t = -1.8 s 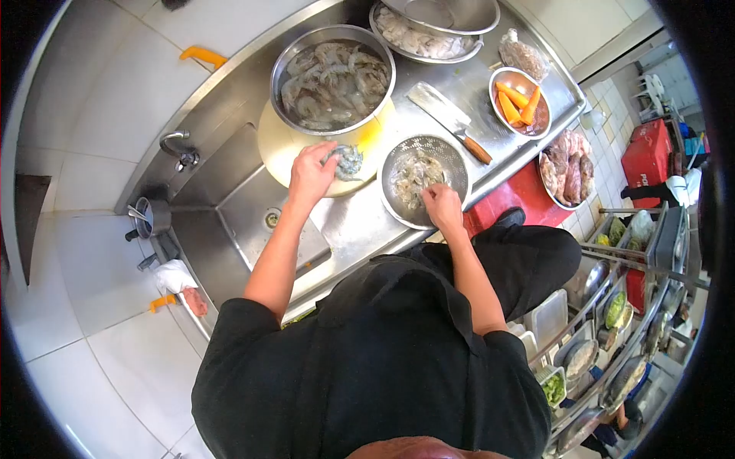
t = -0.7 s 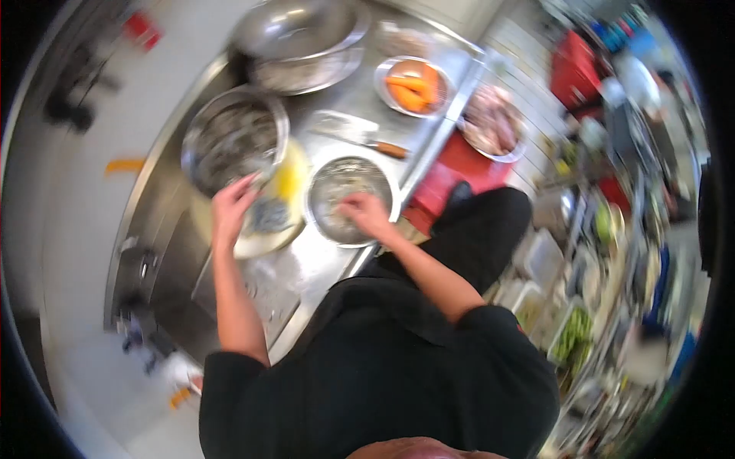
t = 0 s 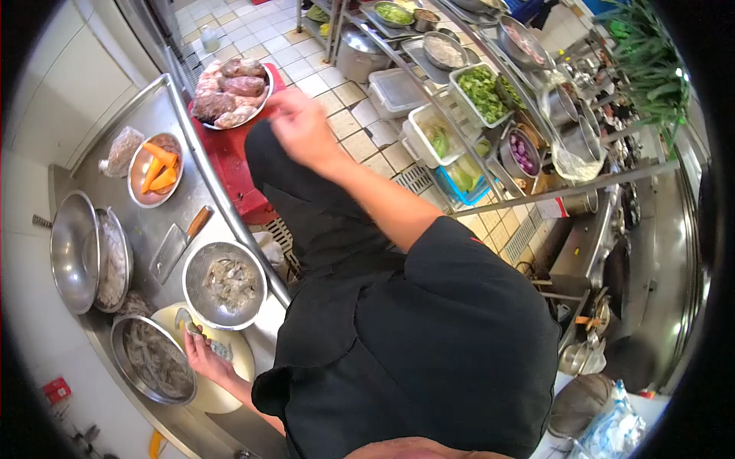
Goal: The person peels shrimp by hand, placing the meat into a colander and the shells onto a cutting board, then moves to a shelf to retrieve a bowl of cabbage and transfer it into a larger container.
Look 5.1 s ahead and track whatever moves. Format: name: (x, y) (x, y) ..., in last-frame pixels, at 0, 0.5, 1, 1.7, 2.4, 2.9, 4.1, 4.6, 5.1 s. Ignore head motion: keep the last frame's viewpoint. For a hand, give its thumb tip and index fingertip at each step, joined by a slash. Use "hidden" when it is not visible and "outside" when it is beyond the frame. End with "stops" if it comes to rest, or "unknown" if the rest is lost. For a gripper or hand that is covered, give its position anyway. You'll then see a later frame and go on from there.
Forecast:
raw grey shrimp: (186, 320) (187, 316) (190, 316) (201, 310) (207, 308) (206, 293) (206, 303) (188, 289) (203, 299)
left hand: (197, 335)/(186, 326) (198, 332)/(188, 323) (201, 333)/(191, 324) (209, 327)/(200, 320) (211, 325)/(204, 317) (207, 313)/(203, 305) (208, 314)/(202, 308) (202, 308)/(197, 302) (207, 306)/(193, 300)
right hand: (281, 115)/(272, 104) (373, 230)/(375, 227) (378, 244)/(381, 241) (398, 247)/(402, 245) (414, 219)/(418, 219) (413, 246)/(412, 245) (370, 116)/(375, 107) (196, 299)/(210, 294) (217, 287)/(214, 291)

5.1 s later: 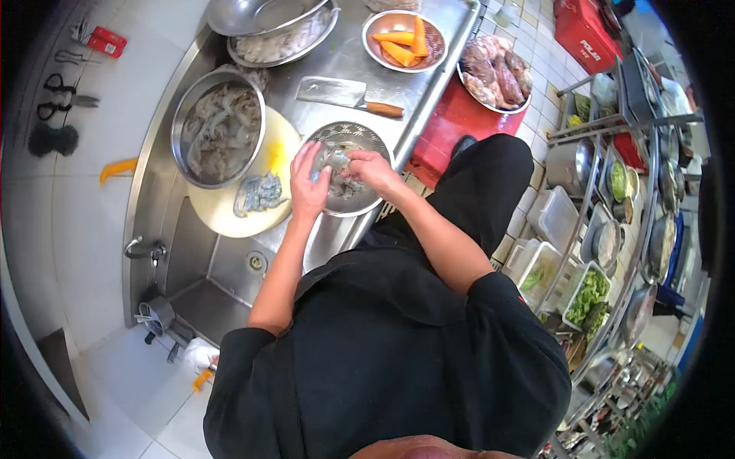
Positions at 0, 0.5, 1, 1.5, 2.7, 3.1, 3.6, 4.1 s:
raw grey shrimp: (330, 160) (336, 172) (329, 183) (328, 184) (327, 171) (334, 182) (332, 191) (324, 199)
left hand: (327, 168)/(324, 151) (330, 174)/(332, 166) (319, 181)/(323, 182) (325, 188)/(329, 181) (325, 176)/(321, 168) (335, 184)/(330, 172) (335, 196)/(331, 181) (327, 207)/(325, 191)
right hand: (349, 168)/(341, 165) (338, 184)/(338, 182) (343, 185)/(340, 178) (335, 186)/(331, 176) (338, 173)/(336, 165) (338, 178)/(338, 173) (340, 185)/(343, 186) (356, 161)/(361, 161)

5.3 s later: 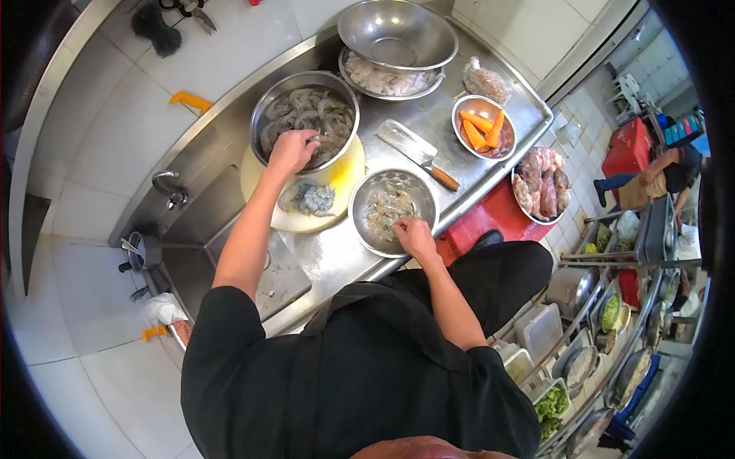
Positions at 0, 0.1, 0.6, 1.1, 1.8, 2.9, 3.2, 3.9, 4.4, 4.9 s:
raw grey shrimp: (320, 139) (316, 137) (397, 209) (379, 214) (383, 220) (382, 201) (386, 206) (384, 223) (376, 225) (371, 227)
left hand: (317, 144)/(314, 135) (319, 144)/(316, 132) (395, 212)/(398, 204) (375, 208)/(375, 206) (376, 219)/(379, 219) (371, 202)/(372, 197) (387, 213)/(386, 203) (382, 227)/(385, 215) (379, 233)/(380, 216) (371, 232)/(373, 221)
right hand: (398, 227)/(398, 225) (396, 223)/(396, 220) (396, 214)/(399, 201) (391, 218)/(392, 215) (386, 223)/(387, 215) (401, 213)/(401, 209) (394, 210)/(392, 205) (392, 219)/(394, 225) (395, 219)/(396, 218) (380, 218)/(378, 228)

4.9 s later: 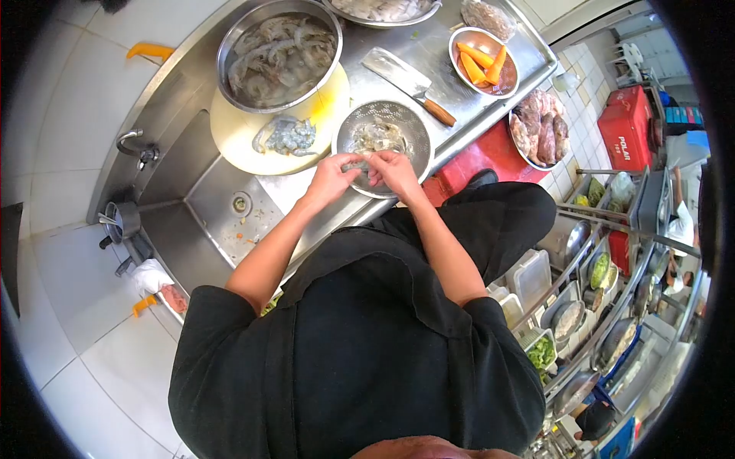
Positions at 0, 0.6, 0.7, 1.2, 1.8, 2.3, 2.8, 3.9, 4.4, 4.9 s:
raw grey shrimp: hidden hidden hidden hidden hidden hidden (294, 83) (352, 143) (368, 157) (378, 148)
left hand: (359, 172)/(360, 159) (355, 173)/(356, 158) (360, 172)/(358, 145) (353, 170)/(351, 145) (281, 96)/(278, 89) (300, 92)/(297, 94) (298, 88)/(295, 75) (349, 141)/(353, 138) (362, 160)/(368, 155) (370, 144)/(375, 135)
right hand: (369, 156)/(367, 166) (379, 153)/(384, 149) (364, 162)/(366, 157) (400, 141)/(399, 143) (392, 154)/(391, 152) (390, 157)/(390, 157) (393, 155)/(393, 153) (392, 150)/(393, 140) (374, 163)/(375, 154) (380, 159)/(380, 161)

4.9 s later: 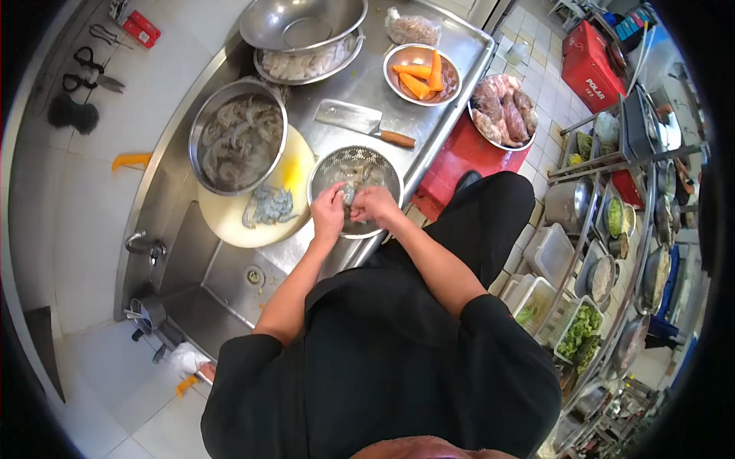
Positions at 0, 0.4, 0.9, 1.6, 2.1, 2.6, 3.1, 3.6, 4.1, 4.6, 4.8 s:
raw grey shrimp: (348, 194) (330, 184) (347, 195) (351, 203) (325, 211) hidden hidden hidden hidden hidden hidden
raw grey shrimp: hidden hidden hidden hidden hidden hidden hidden (265, 164) (339, 194) (339, 196) (340, 203)
left hand: (338, 193)/(340, 183) (327, 183)/(326, 176) (351, 197)/(346, 181) (349, 208)/(349, 194) (329, 220)/(325, 204) (256, 203)/(251, 193) (226, 168)/(223, 163) (259, 169)/(258, 159) (331, 199)/(332, 192) (337, 200)/(338, 195) (338, 206)/(340, 201)
right hand: (354, 202)/(354, 204) (366, 187)/(364, 184) (353, 192)/(356, 187) (356, 201)/(359, 203) (378, 178)/(384, 181) (365, 197)/(366, 195) (364, 207)/(364, 203) (341, 190)/(342, 179) (344, 203)/(345, 194) (344, 198)/(341, 191) (347, 203)/(345, 198)

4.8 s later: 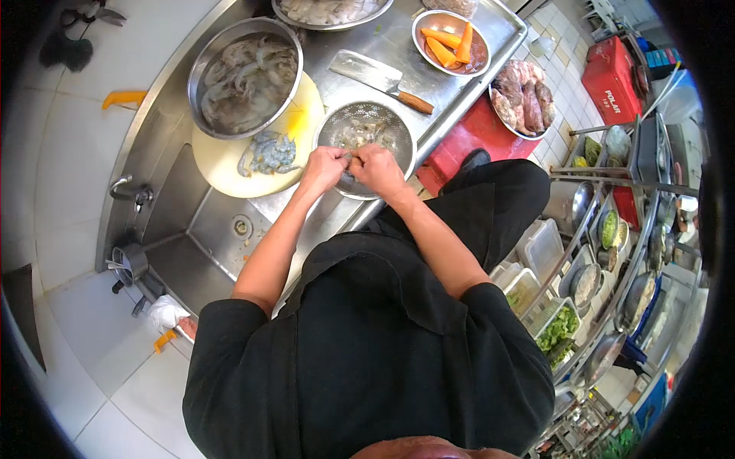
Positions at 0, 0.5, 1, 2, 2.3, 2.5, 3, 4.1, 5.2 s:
raw grey shrimp: (348, 160) (359, 152) (367, 152) (362, 161) (362, 161) (364, 161) (272, 153) hidden hidden
raw grey shrimp: hidden hidden hidden hidden hidden hidden hidden (237, 88) (353, 161)
left hand: (346, 163)/(348, 158) (352, 150)/(353, 140) (369, 149)/(370, 145) (368, 165)/(369, 159) (361, 168)/(363, 150) (360, 172)/(360, 159) (275, 157)/(270, 143) (235, 93)/(232, 83) (348, 153)/(354, 152)
right hand: (356, 161)/(355, 155) (359, 166)/(357, 169) (376, 152)/(374, 144) (371, 161)/(377, 164) (377, 161)/(379, 158) (389, 147)/(393, 151) (371, 155)/(376, 154) (379, 161)/(380, 161) (368, 172)/(370, 169)

